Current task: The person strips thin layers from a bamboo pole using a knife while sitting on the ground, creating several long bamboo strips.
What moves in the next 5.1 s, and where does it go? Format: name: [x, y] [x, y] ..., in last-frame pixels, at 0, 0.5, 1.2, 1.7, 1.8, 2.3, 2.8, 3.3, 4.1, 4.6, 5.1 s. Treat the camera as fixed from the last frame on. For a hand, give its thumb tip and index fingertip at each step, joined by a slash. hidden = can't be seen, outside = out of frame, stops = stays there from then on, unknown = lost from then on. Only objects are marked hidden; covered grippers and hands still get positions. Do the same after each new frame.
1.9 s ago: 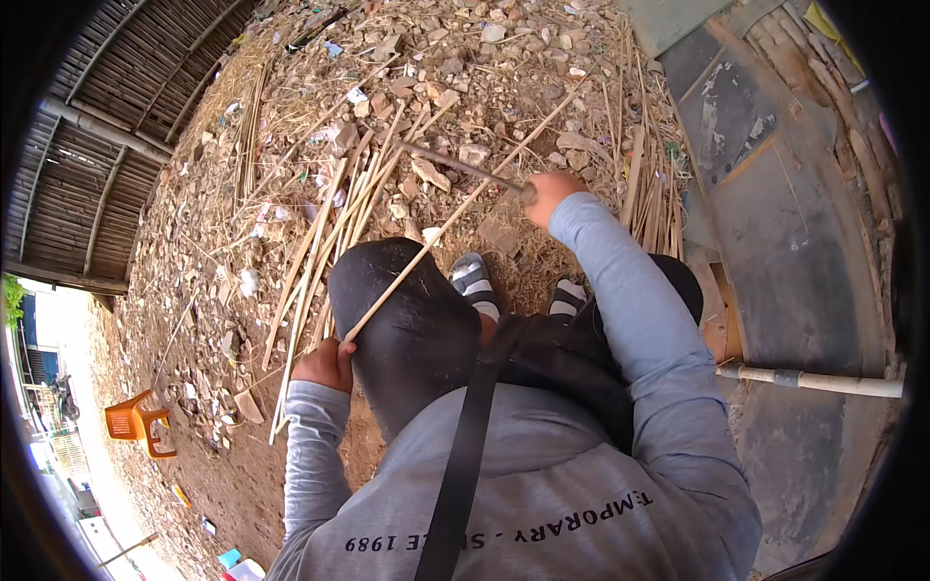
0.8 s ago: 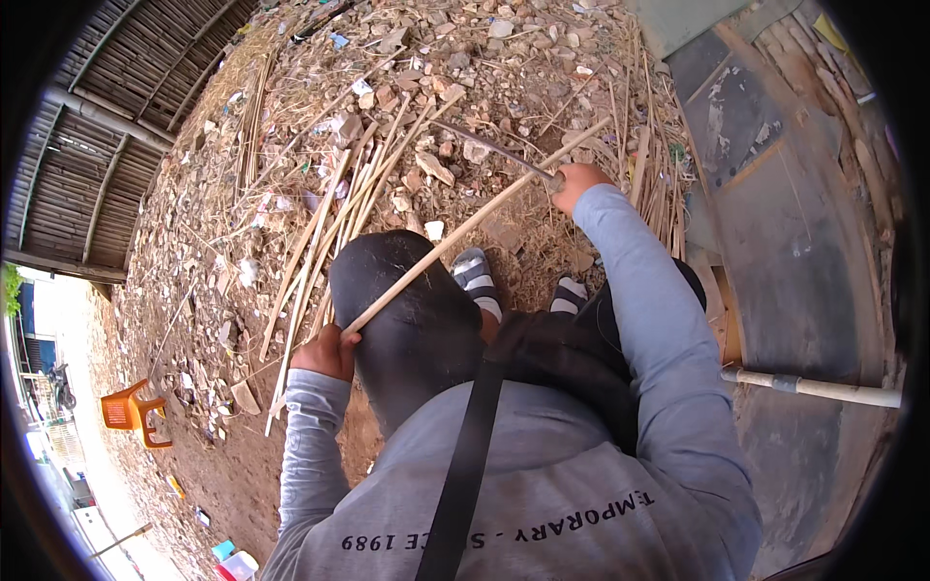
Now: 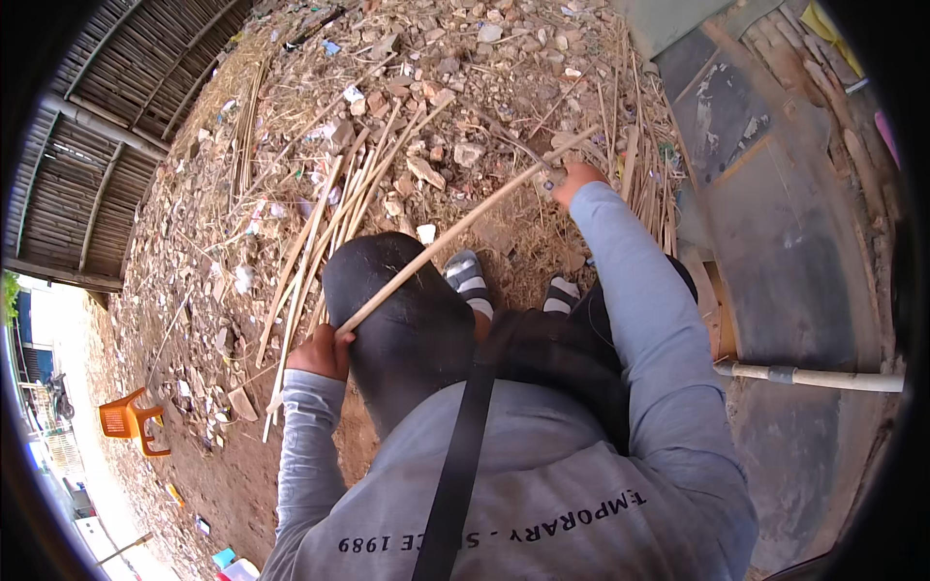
long thin bamboo strip: [449, 235] [448, 231] [450, 226] [451, 228] [448, 224] [438, 217] [440, 221] [439, 218] [440, 223] [424, 217] [422, 223]
long knife: [520, 147] [481, 147] [483, 154] [508, 136] [493, 155] [442, 182] [427, 191] [433, 200] [478, 158] [435, 186] [433, 185]
right hand: [554, 185]/[558, 178] [535, 192]/[538, 185] [529, 204]/[533, 192] [542, 192]/[549, 183] [528, 195]/[535, 184] [507, 211]/[508, 196] [507, 214]/[510, 209] [504, 223]/[505, 210] [532, 193]/[552, 178] [508, 212]/[514, 194] [509, 216]/[513, 196]

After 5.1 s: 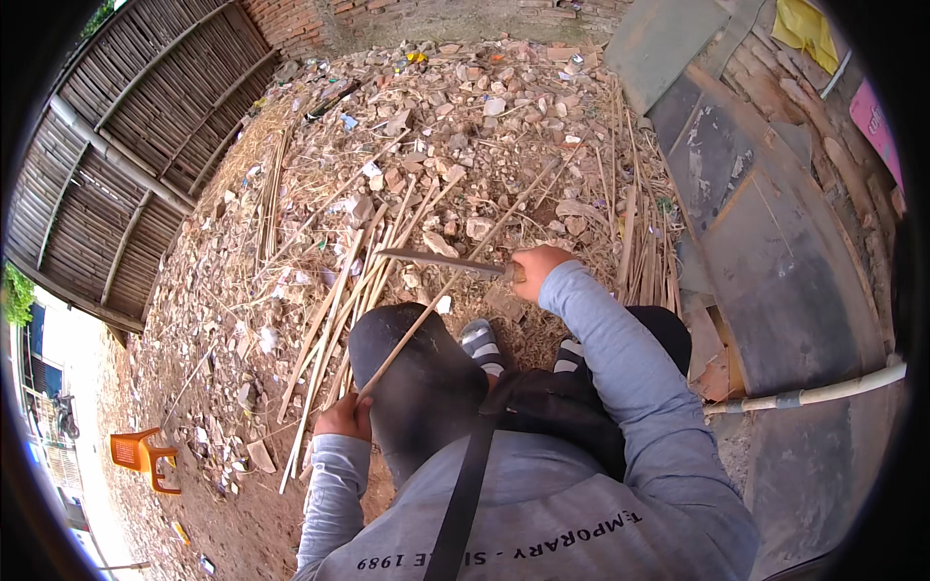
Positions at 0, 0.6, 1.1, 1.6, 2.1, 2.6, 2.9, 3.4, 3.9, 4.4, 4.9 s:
long thin bamboo strip: [439, 295] [453, 297] stops
long knife: [448, 260] [474, 246] [455, 238] [436, 266] [476, 229] [455, 239] [461, 249] [446, 256] [457, 239] [450, 248] [448, 247]

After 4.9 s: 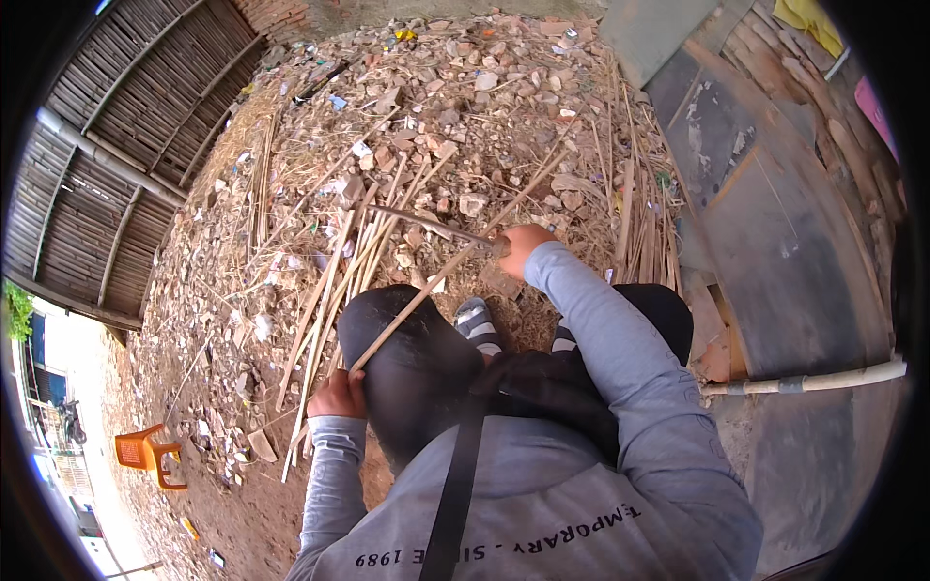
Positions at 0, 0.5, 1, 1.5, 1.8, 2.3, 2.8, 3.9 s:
long knife: [437, 225] [428, 235] [412, 243] [415, 236] [452, 216] [455, 209] [432, 222] [462, 187]
right hand: [501, 258]/[506, 248] [499, 263]/[504, 250] [489, 268]/[496, 254] [492, 266]/[496, 248] [516, 250]/[522, 236] [513, 246]/[518, 238] [502, 253]/[506, 239] [516, 240]/[522, 226]

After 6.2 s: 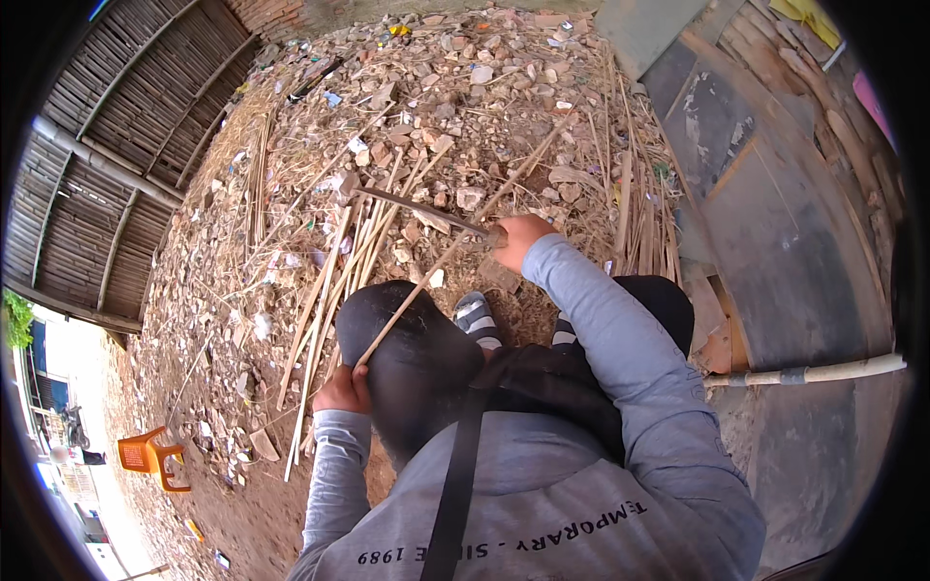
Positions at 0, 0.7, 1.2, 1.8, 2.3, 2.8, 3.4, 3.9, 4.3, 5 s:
long knife: [429, 211] [425, 206] [436, 207] [422, 226] [430, 204] [428, 204] [418, 226] [477, 171] [493, 168] [476, 217]
right hand: [497, 251]/[502, 237] [493, 250]/[500, 235] [501, 249]/[505, 235] [495, 253]/[497, 240] [500, 247]/[502, 228] [500, 247]/[503, 231] [500, 247]/[503, 232] [526, 220]/[529, 214] [536, 215]/[545, 206] [518, 245]/[522, 229]

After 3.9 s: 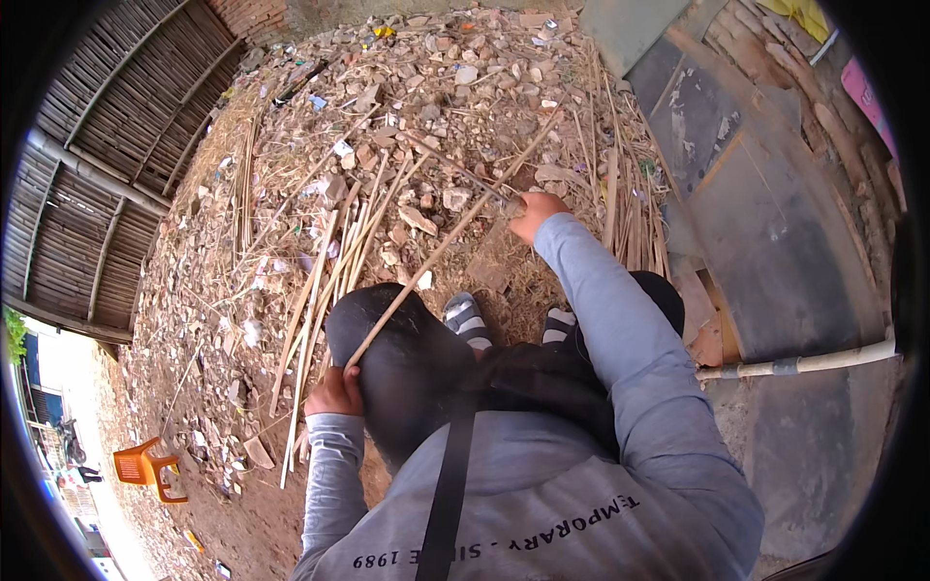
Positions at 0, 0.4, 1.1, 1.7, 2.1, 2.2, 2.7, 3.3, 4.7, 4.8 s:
long thin bamboo strip: [437, 253] [436, 253] [434, 262] [428, 269] [431, 269] [431, 269] [432, 270] [430, 270] [428, 252] [429, 245]
long knife: [462, 171] [478, 168] [461, 218] [426, 214] [416, 229] [432, 227] [447, 215] [424, 213] [456, 170] [442, 193]
right hand: [511, 219]/[514, 213] [522, 213]/[530, 205] [504, 244]/[508, 228] [501, 240]/[504, 227] [497, 251]/[498, 234] [500, 251]/[502, 235] [507, 246]/[510, 230] [492, 240]/[494, 234] [503, 223]/[510, 213] [492, 236]/[497, 225]

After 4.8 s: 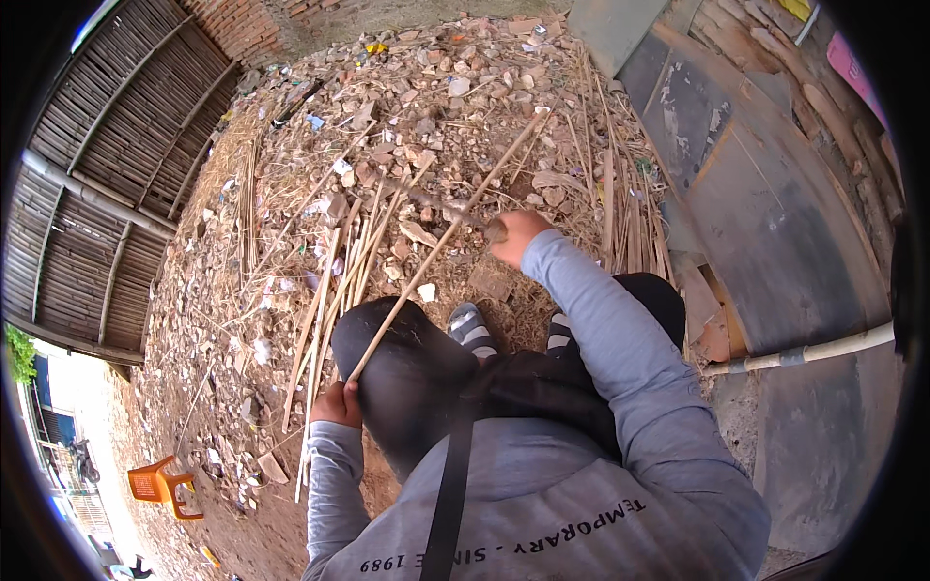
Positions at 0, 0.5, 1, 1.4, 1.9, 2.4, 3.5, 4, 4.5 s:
long knife: [442, 205] [436, 202] [434, 197] [431, 194] [433, 193] [432, 196] [437, 204] [428, 225] [424, 229]

